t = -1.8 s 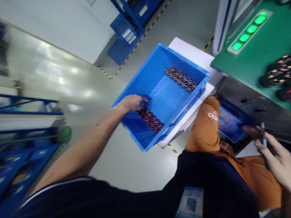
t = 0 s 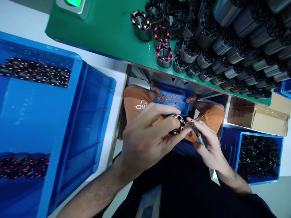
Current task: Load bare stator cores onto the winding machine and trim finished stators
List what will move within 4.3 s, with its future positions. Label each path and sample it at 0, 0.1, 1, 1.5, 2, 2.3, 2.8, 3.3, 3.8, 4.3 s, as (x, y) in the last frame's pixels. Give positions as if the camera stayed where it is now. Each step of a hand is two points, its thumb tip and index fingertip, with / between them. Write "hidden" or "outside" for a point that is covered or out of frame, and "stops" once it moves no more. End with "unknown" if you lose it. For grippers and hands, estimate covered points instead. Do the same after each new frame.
blue-handled wire cutters: (198, 134) (198, 134) (192, 125) (192, 123) (187, 115) (180, 115) (170, 115) (166, 119) (176, 124) (197, 122)
copper-wound stator: (176, 124) (176, 124) (181, 112) (182, 111) (165, 102) outside (91, 104) hidden hidden hidden
copper-wound stator: (142, 25) (142, 25) (142, 25) (142, 25) (142, 25) (142, 25) (142, 25) (142, 25) (142, 26) (151, 97)
left hand: (189, 128)/(183, 131) (189, 130)/(184, 132) (189, 113)/(180, 113) (192, 112)/(183, 111) (170, 100)/(165, 103) outside (94, 106)/(93, 106) (64, 91)/(53, 86) (149, 36)/(146, 30) (161, 104)/(153, 103)
right hand: (195, 143)/(187, 120) (194, 143)/(186, 120) (188, 129)/(189, 109) (187, 126)/(191, 107) (183, 122)/(181, 104) (177, 120)/(175, 106) (170, 122)/(165, 109) (166, 124)/(160, 112) (177, 129)/(170, 116) (193, 128)/(188, 119)

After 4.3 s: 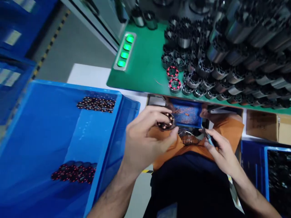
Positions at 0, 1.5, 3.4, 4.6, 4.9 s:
blue-handled wire cutters: (208, 137) (203, 140) (196, 129) (212, 150) (210, 146)
copper-wound stator: (165, 120) (191, 128) (114, 120) hidden hidden
red-wound stator: (175, 85) (175, 85) (175, 85) (192, 135) (191, 137)
left hand: (174, 124)/(167, 125) (198, 132)/(190, 131) (120, 125)/(116, 119) (199, 139)/(197, 138) (199, 141)/(198, 141)
right hand: (204, 143)/(199, 134) (200, 144)/(199, 127) (195, 138)/(193, 126) (207, 154)/(201, 133) (206, 152)/(200, 132)

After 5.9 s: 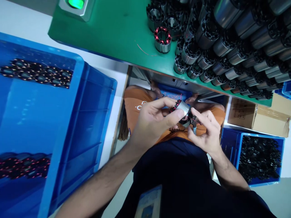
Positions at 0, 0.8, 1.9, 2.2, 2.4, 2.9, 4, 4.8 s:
blue-handled wire cutters: (193, 123) (192, 121) (183, 122) (182, 122) (178, 122) (189, 126) (196, 132) (197, 120)
red-wound stator: (182, 110) (181, 106) hidden hidden hidden outside stops
red-wound stator: (162, 39) (162, 39) (162, 39) (162, 39) (162, 39) (158, 38) (174, 121) (169, 106)
right hand: (190, 126)/(190, 108) (187, 122)/(186, 106) (181, 129)/(179, 115) (179, 127)/(177, 116) (177, 127)/(173, 115) (188, 130)/(184, 117) (189, 138)/(185, 115) (191, 124)/(186, 109)

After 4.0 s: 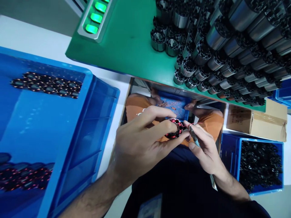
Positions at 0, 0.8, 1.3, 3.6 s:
blue-handled wire cutters: (195, 138) (196, 126) (189, 125) (190, 110)
red-wound stator: (175, 128) (170, 115) (180, 112) outside
left hand: (186, 136)/(183, 134) (181, 121)/(172, 119) (188, 113)/(180, 115) outside
right hand: (188, 145)/(184, 123) (190, 130)/(185, 116) (187, 126)/(187, 110) (189, 111)/(177, 109)

